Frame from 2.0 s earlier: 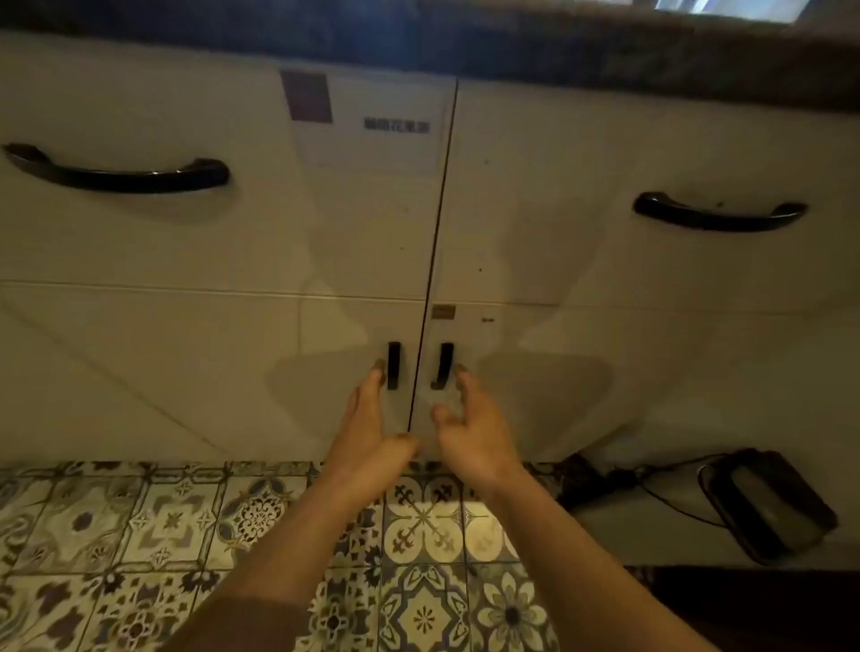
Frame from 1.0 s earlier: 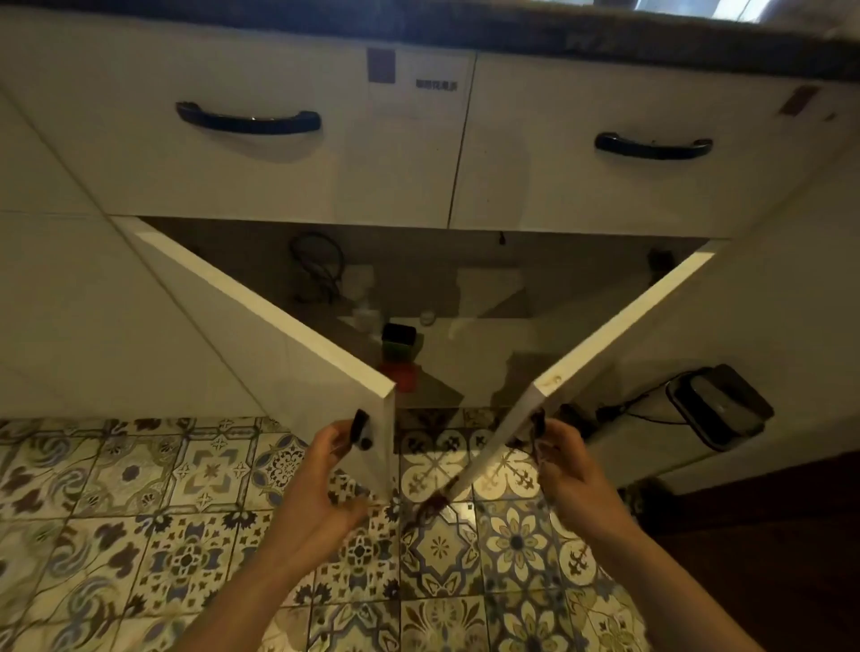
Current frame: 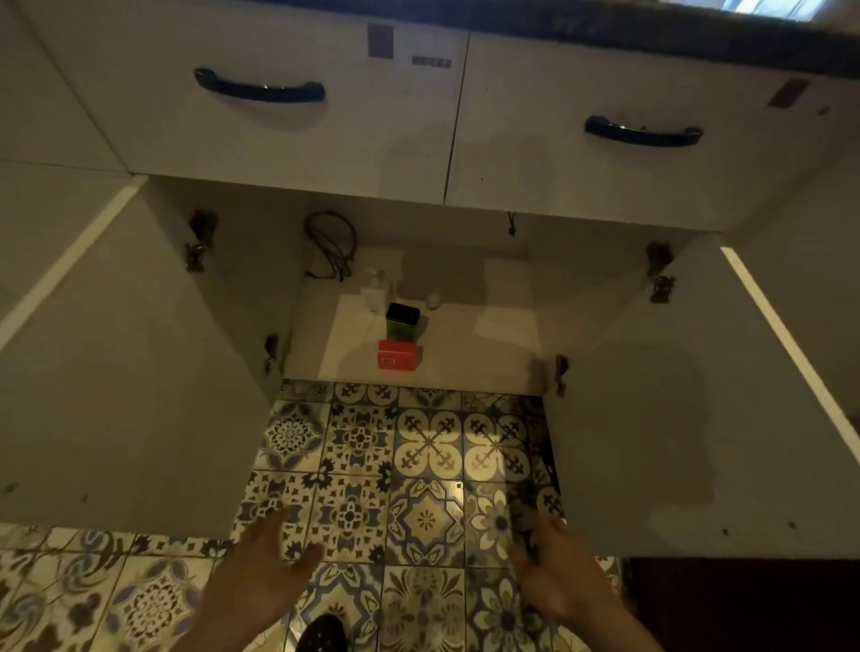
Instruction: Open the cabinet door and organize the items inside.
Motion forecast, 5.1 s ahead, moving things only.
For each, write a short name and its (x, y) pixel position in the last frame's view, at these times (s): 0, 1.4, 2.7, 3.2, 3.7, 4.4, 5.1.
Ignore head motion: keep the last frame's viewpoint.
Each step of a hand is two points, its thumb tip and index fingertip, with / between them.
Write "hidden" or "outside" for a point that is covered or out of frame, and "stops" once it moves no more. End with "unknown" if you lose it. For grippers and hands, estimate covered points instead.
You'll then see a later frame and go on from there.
red tissue pack: (398, 355) (398, 355) (318, 348) (309, 346) stops
green tin with black lid: (402, 323) (402, 323) (323, 314) (303, 312) stops
pump bottle: (375, 290) (375, 290) (375, 290) (375, 290) (375, 290) (374, 290) (333, 280)
left hand: (324, 533)/(282, 497) (395, 348)/(387, 317) (311, 348)/(316, 327) (311, 337)/(309, 327) (331, 339)/(326, 328) (391, 298)/(366, 281) (337, 285)/(314, 266)
right hand: (488, 508)/(500, 470) (409, 328)/(415, 304) (323, 316)/(324, 297) (302, 319)/(305, 296) (323, 289)/(323, 282) (428, 307)/(435, 286) (418, 299)/(421, 284)

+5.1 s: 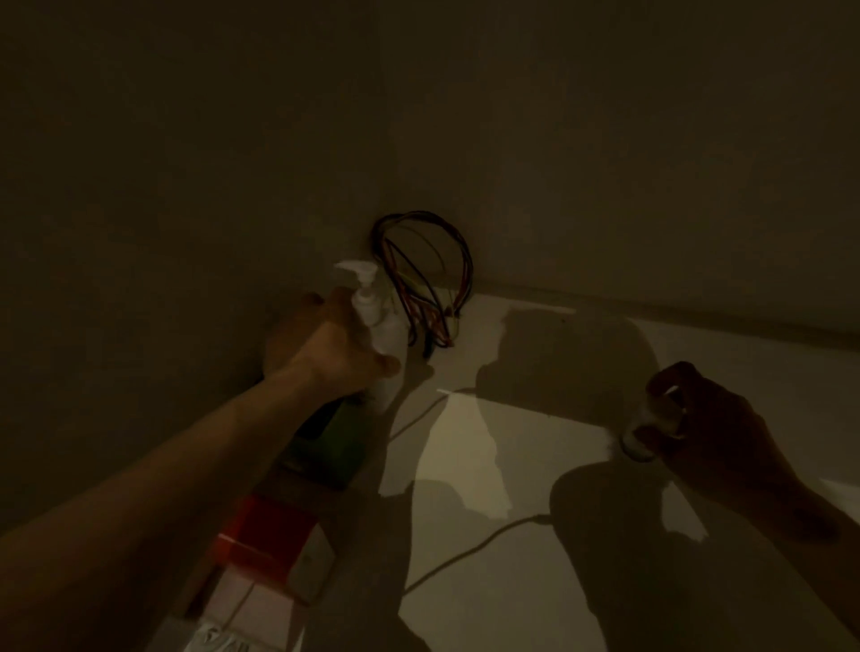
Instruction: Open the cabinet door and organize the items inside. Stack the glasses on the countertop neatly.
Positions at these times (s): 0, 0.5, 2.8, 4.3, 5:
pump bottle: (372, 336) (349, 356) (341, 360) (341, 360) hidden
small white bottle: (652, 428) (628, 424) hidden hidden hidden
left hand: (405, 361)/(359, 308) (377, 374)/(316, 329) unknown
right hand: (632, 432)/(650, 390) (613, 436)/(626, 394) unknown

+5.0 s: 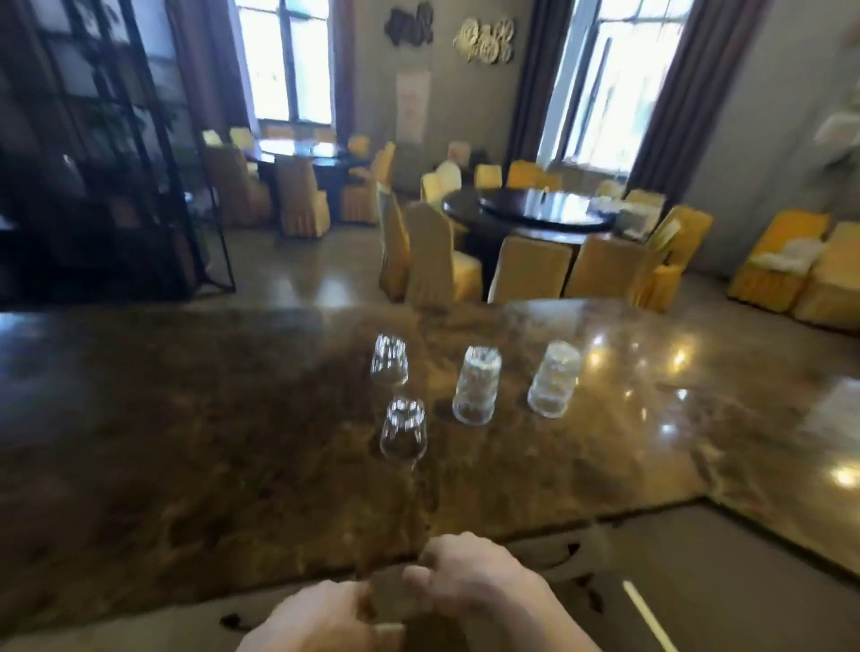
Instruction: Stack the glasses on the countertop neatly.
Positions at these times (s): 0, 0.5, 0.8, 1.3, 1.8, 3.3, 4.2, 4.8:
short clear glass: (403, 430) (403, 430) (403, 430) (411, 395) (444, 400) (455, 405) stops
short clear glass: (390, 360) (390, 360) (390, 360) (390, 360) (390, 360) (385, 333) (418, 351) (430, 325)
tall textured glass: (477, 384) (477, 384) (477, 384) (468, 372) (477, 340) (468, 342) stops
tall textured glass: (554, 379) (554, 379) (554, 379) (554, 379) (554, 379) (550, 336) (538, 379) (521, 315)
right hand: (404, 568)/(425, 563) (436, 387)/(440, 322) (476, 385)/(455, 331) (471, 364)/(465, 344) (457, 357)/(481, 331) (541, 353)/(562, 336) (516, 407)/(535, 371) (506, 289)/(506, 265)

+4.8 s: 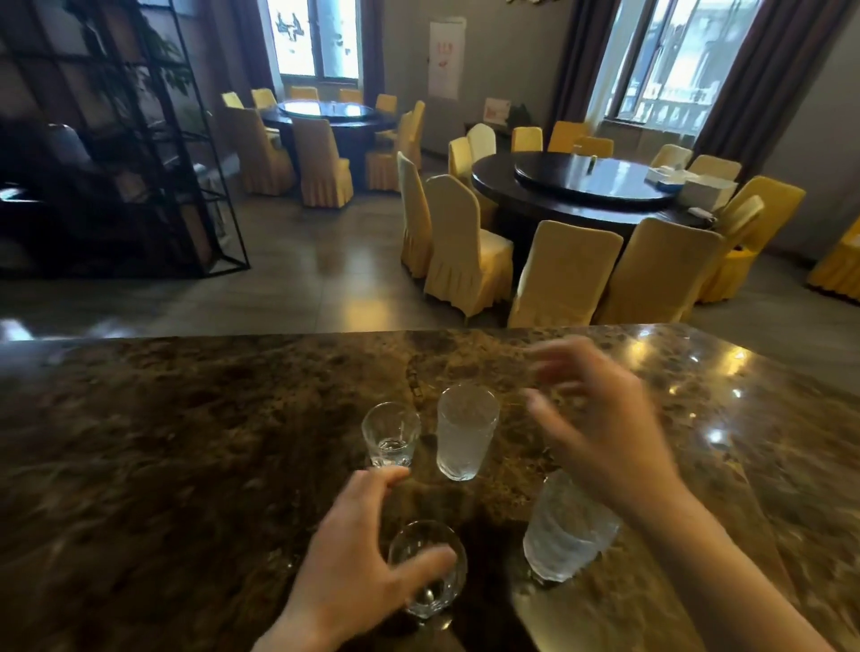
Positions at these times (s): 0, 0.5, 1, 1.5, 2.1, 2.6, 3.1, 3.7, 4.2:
short clear glass: (427, 570) (392, 580) (328, 604) (334, 614) stops
short clear glass: (391, 436) (386, 446) (313, 487) (316, 472) stops
tall textured glass: (465, 432) (465, 432) (465, 432) (465, 432) (470, 435) (448, 454) (449, 455) (448, 456) (442, 468)
tall textured glass: (568, 527) (568, 527) (568, 527) (568, 527) (575, 538) (446, 600) (435, 586) (446, 583) (444, 597)
left hand: (455, 566)/(416, 469) (430, 606)/(406, 501) (367, 644)/(340, 521) (391, 540)/(376, 474) (493, 450)/(485, 373) (471, 468)/(463, 390) (474, 468)/(462, 394) (471, 464)/(461, 376) (328, 633)/(284, 489)
right hand: (523, 398)/(524, 353) (395, 459)/(364, 413) (323, 503)/(288, 444) (410, 450)/(403, 394) (554, 568)/(536, 465) (434, 637)/(414, 505) (427, 622)/(409, 500) (424, 634)/(406, 495) (336, 489)/(314, 417)

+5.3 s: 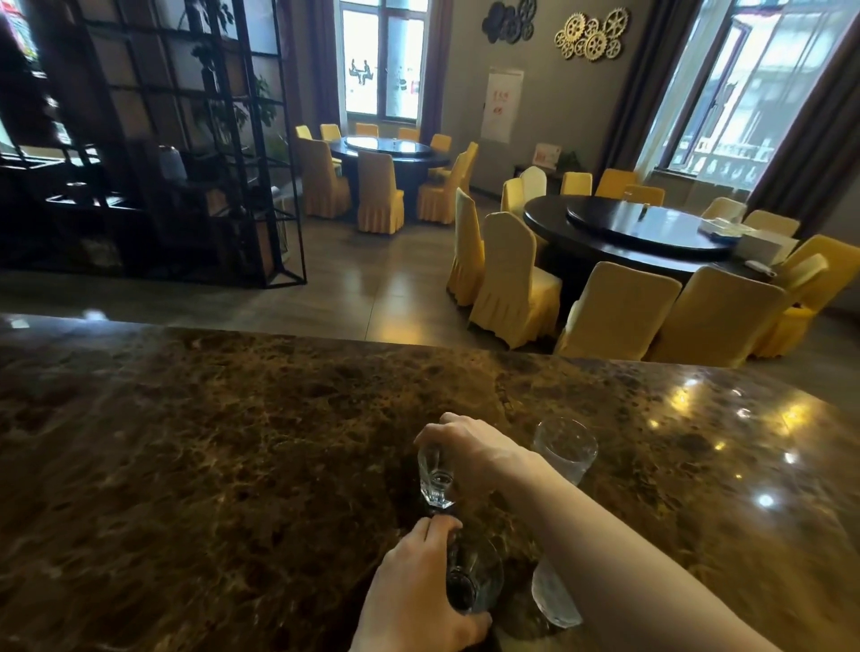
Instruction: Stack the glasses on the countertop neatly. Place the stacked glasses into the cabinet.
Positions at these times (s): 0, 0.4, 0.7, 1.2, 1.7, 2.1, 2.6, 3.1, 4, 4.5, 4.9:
short clear glass: (468, 575) (452, 641) outside outside outside outside outside outside stops
short clear glass: (438, 475) (456, 485) (493, 606) outside outside outside outside outside outside stops
left hand: (499, 610)/(468, 508) outside/(459, 560) outside outside outside outside outside outside outside outside outside
right hand: (449, 491)/(418, 437) (463, 515)/(432, 433) outside/(452, 536) outside outside outside outside outside outside outside outside

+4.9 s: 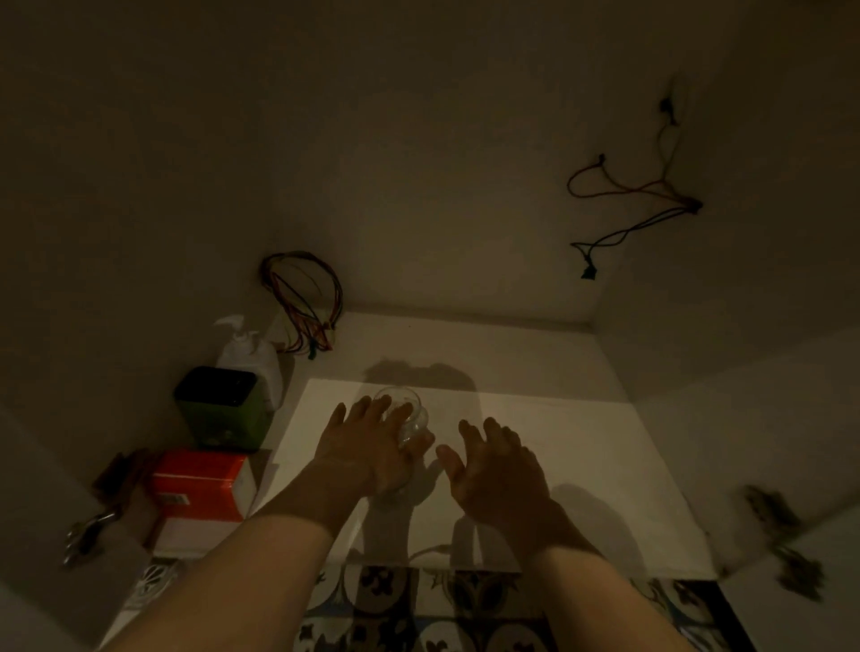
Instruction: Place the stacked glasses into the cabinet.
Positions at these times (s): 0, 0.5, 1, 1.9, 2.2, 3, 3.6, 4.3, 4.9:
tall textured glass: outside outside outside outside outside hidden hidden (696, 439) (490, 418)
left hand: (427, 435)/(409, 399) (490, 502)/(452, 456) unknown
right hand: (444, 446)/(464, 423) (513, 517)/(517, 465) unknown

